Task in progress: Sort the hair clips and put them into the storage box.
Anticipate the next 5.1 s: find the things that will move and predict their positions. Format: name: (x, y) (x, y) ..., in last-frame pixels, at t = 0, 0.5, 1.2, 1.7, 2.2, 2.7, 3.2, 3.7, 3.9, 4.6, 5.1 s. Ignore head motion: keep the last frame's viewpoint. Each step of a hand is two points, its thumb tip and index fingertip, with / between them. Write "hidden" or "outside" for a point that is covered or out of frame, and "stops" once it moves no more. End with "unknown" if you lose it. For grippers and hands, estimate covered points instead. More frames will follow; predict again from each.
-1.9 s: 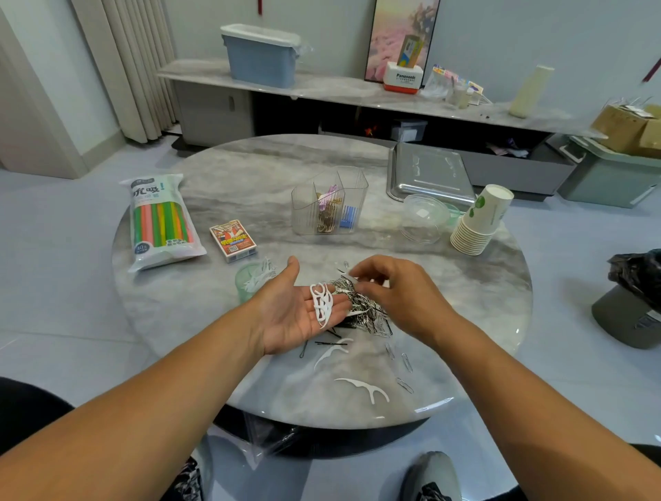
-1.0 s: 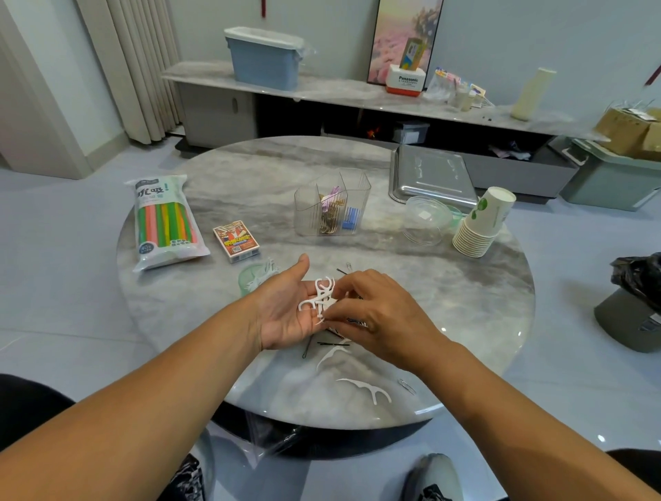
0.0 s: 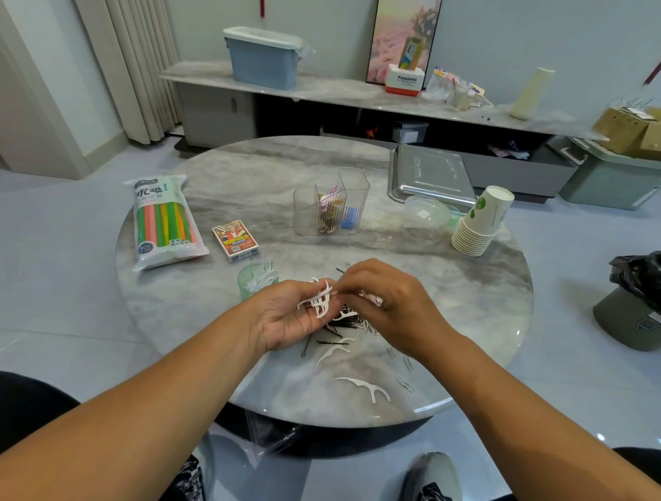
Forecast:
bunch of white floss picks: (321, 301) (336, 302) (344, 315) (348, 317) (347, 320) (349, 323) (342, 299) (319, 296) (315, 298) (321, 333) (331, 304)
left hand: (330, 287)/(343, 287) (334, 275)/(354, 288) (346, 294)/(359, 293) (352, 301)/(367, 301) (351, 316)/(362, 300) (349, 317)/(351, 296) (348, 306)/(357, 289) (328, 275)/(337, 274) (327, 280)/(335, 279) (332, 361)/(311, 344) (337, 317)/(322, 326)
right hand: (345, 295)/(340, 286) (344, 289)/(350, 294) (346, 300)/(342, 295) (352, 297)/(356, 286) (352, 306)/(350, 300) (352, 315)/(355, 319) (358, 271)/(356, 268) (329, 295)/(324, 287) (351, 350)/(359, 338) (369, 340)/(371, 340) (387, 291)/(373, 271)

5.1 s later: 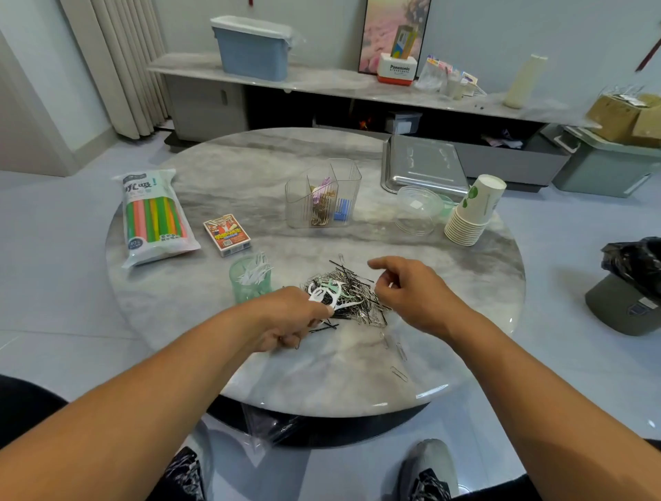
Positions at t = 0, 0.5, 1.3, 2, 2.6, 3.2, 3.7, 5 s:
bunch of white floss picks: (324, 295) (321, 303) (324, 287) (326, 309) (316, 290) (295, 260) (300, 259) (334, 234)
left hand: (330, 309)/(315, 318) (342, 297)/(336, 302) (329, 311)/(332, 302) (336, 267)/(351, 284) (314, 252)/(334, 268) (284, 233)/(295, 239) (273, 225)/(303, 244) (297, 218)/(259, 187)
right hand: (379, 281)/(366, 262) (350, 292)/(339, 276) (348, 308)/(332, 292) (369, 269)/(360, 261) (353, 259)/(346, 259) (301, 271)/(299, 269) (319, 274)/(307, 284) (345, 242)/(346, 241)

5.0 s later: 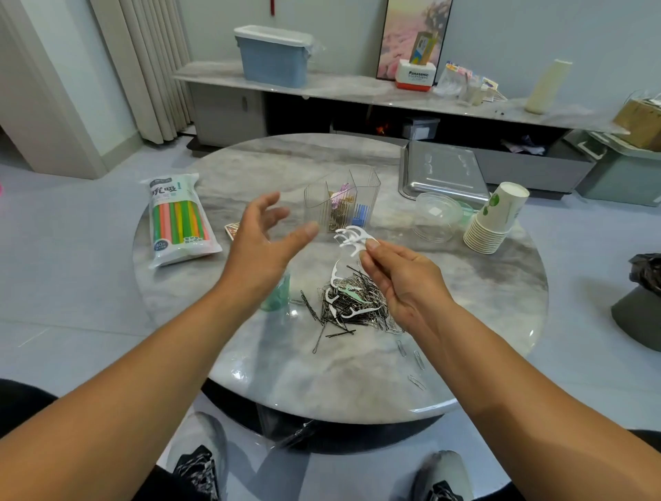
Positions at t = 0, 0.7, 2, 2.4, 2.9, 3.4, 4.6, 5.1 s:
bunch of white floss picks: (354, 240) (323, 267) hidden hidden hidden hidden hidden hidden
green translucent floss pick jar: (277, 294) (317, 282) (274, 275) (285, 275) stops
green floss pick: (352, 294) (352, 294) (352, 294) (352, 294) (352, 294) (352, 294) hidden (383, 254)
left hand: (319, 224)/(282, 193) (331, 311)/(321, 266) (304, 288)/(269, 254) (336, 278)/(342, 256) (338, 301)/(333, 272) (343, 277)/(342, 262) (334, 257)/(343, 241) (338, 263)/(337, 237)
right hand: (365, 249)/(365, 247) (334, 265)/(338, 262) (367, 319)/(361, 295) (361, 304)/(366, 304) (396, 294)/(398, 280) (396, 290)/(394, 285) (375, 266)/(377, 269) (387, 267)/(392, 269)

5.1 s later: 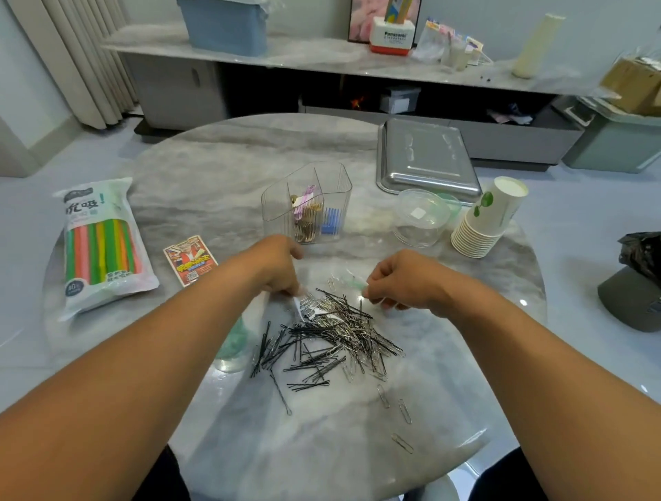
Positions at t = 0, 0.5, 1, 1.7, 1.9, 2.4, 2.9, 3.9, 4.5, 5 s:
green floss pick: (357, 282) (369, 277) (324, 240) (292, 224) (290, 257) (294, 259) (293, 258) (291, 262) (294, 246) (296, 232)
white floss pick: (299, 305) (308, 270) (320, 233) (297, 222) (299, 253) (303, 255) (298, 256) (300, 261) (287, 240) (275, 221)
white floss pick: hidden (325, 277) (325, 277) (325, 277) (325, 277) (333, 252) hidden hidden hidden hidden
left hand: (305, 291)/(303, 254) (308, 257)/(306, 239) (314, 251)/(325, 234) (307, 231)/(310, 220) (291, 242)/(297, 231) (296, 218)/(312, 238) (294, 237)/(305, 232) (292, 220)/(304, 235) (308, 233)/(329, 238) (286, 221)/(311, 219)
right hand: (364, 294)/(370, 297) (379, 281)/(386, 289) (328, 255)/(333, 257) (302, 240)/(312, 241) (334, 272)/(332, 262) (349, 260)/(352, 269) (302, 245)/(303, 253) (347, 292)/(351, 289) (310, 255)/(315, 271) (302, 234)/(296, 235)

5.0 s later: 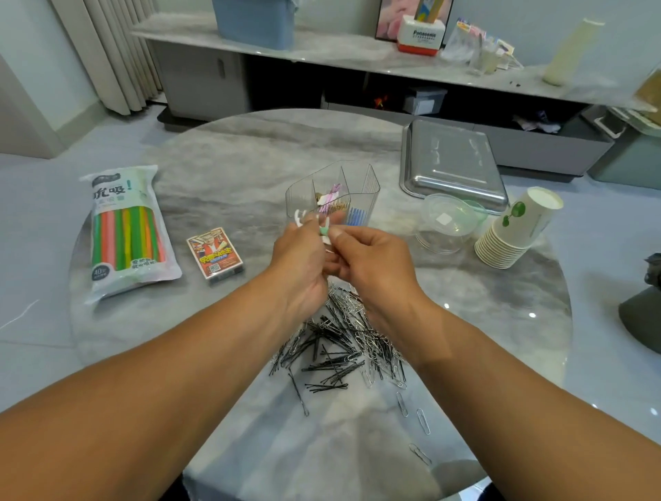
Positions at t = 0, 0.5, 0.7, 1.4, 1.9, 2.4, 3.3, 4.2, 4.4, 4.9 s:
green translucent floss pick jar: (255, 341) (255, 341) (255, 341) (283, 326) (297, 342) (325, 319) (341, 211) (362, 194) (360, 187) (360, 187)
green translucent jar lid: (470, 215) (470, 215) (470, 215) (470, 215) (470, 215) (470, 215) (470, 215) (470, 215) (468, 212) (462, 203)
clear round plastic bowl: (444, 223) (444, 223) (444, 223) (444, 223) (444, 223) (444, 223) (430, 241) (401, 208) stops
green floss pick: (324, 231) (348, 219) (338, 236) hidden hidden hidden hidden hidden hidden hidden
white floss pick: (302, 218) (339, 215) (328, 234) hidden hidden hidden hidden hidden hidden hidden
left hand: (313, 219)/(339, 219) (317, 261)/(283, 190) (276, 346)/(278, 253) (292, 331)/(298, 281) (310, 342)/(325, 292) (326, 326)/(328, 266) (367, 234)/(340, 193) (386, 230)/(361, 193) (384, 226)/(359, 189) (390, 228)/(366, 188)
right hand: (330, 234)/(324, 235) (356, 233)/(359, 228) (348, 250)/(351, 246) (319, 286)/(315, 277) (319, 319)/(314, 311) (309, 257)/(311, 258) (422, 220)/(452, 193) (413, 180)/(409, 195) (459, 211)/(460, 195) (459, 230)/(443, 210)

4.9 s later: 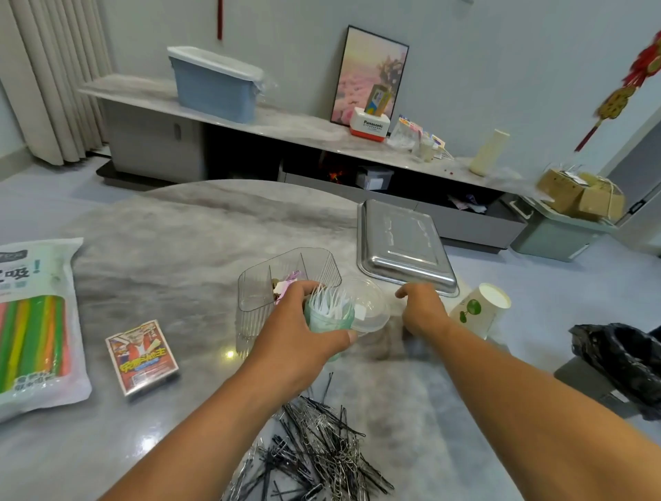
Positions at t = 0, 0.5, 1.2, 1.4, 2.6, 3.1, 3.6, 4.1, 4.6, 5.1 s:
green translucent floss pick jar: (329, 317) (349, 345) (371, 377) (381, 386) (326, 368) (324, 361) (324, 360) (318, 361) (311, 375) (399, 372)
green translucent jar lid: (422, 297) (415, 291) (432, 341) (411, 360) (359, 352) (355, 347) (346, 346) (364, 337) (351, 366) (414, 339)
left hand: (356, 334)/(329, 287) (378, 363)/(356, 301) (405, 414)/(386, 335) (411, 428)/(408, 352) (370, 396)/(347, 342) (365, 390)/(323, 320) (357, 393)/(335, 312) (313, 309)/(352, 324) (285, 318)/(311, 344) (292, 361)/(283, 343)
right hand: (418, 316)/(400, 293) (415, 309)/(411, 280) (420, 307)/(383, 292) (393, 326)/(366, 313) (335, 348)/(339, 304) (339, 331)/(333, 300) (311, 362)/(329, 302) (340, 342)/(348, 296) (323, 349)/(327, 338) (385, 345)/(412, 327)

